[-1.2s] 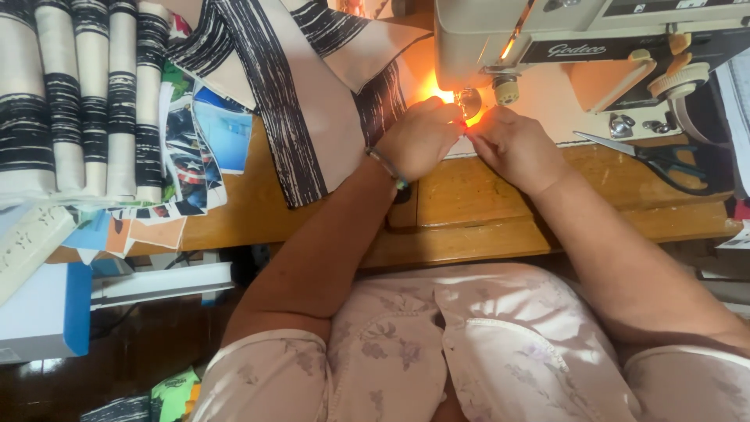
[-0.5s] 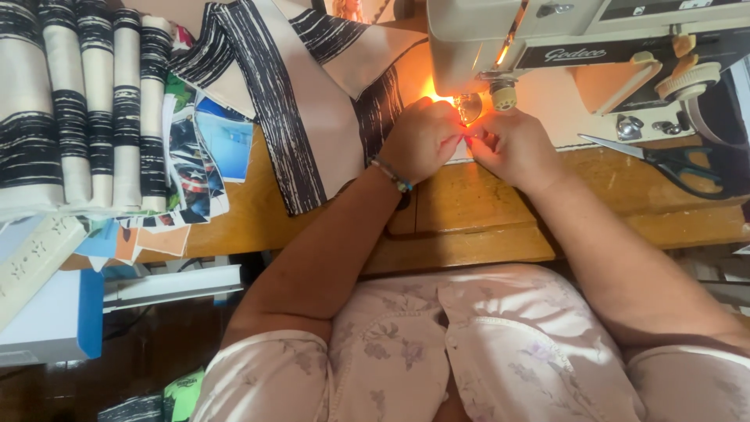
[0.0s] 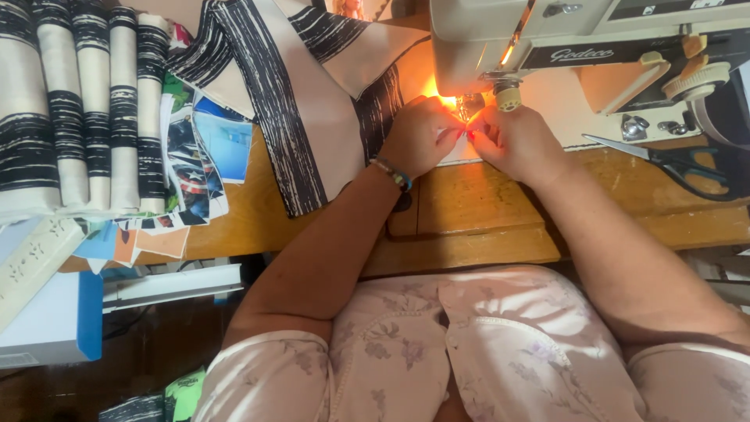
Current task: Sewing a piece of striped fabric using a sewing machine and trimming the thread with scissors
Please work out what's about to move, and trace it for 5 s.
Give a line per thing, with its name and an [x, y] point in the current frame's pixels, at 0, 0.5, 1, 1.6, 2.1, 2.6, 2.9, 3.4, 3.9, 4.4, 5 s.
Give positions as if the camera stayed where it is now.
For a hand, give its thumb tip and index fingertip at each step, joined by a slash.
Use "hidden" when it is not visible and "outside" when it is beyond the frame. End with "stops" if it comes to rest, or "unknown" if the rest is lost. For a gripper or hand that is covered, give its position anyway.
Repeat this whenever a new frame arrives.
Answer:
left hand: [459, 131]/[455, 137] [457, 130]/[458, 130] [459, 129]/[460, 128] [455, 131]/[457, 122] [460, 137]/[459, 120] [461, 136]/[459, 121] [462, 126]/[457, 127] [454, 123]/[447, 127] [456, 123]/[448, 128] [461, 119]/[462, 110] [457, 119]/[449, 118]
right hand: [478, 139]/[485, 137] [476, 136]/[483, 135] [464, 133]/[477, 140] [471, 133]/[484, 139] [471, 131]/[485, 130] [474, 131]/[487, 130] [476, 131]/[489, 130] [473, 134]/[481, 129] [473, 123]/[484, 126] stops

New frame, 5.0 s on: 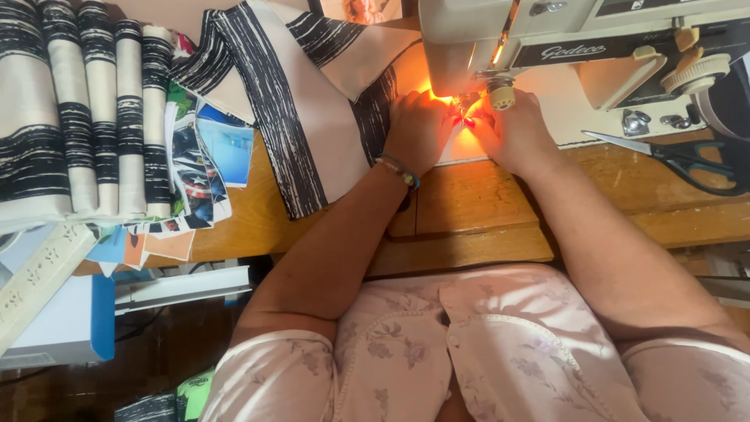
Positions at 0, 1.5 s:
right hand: [474, 123]/[484, 125] [482, 142]/[472, 142]

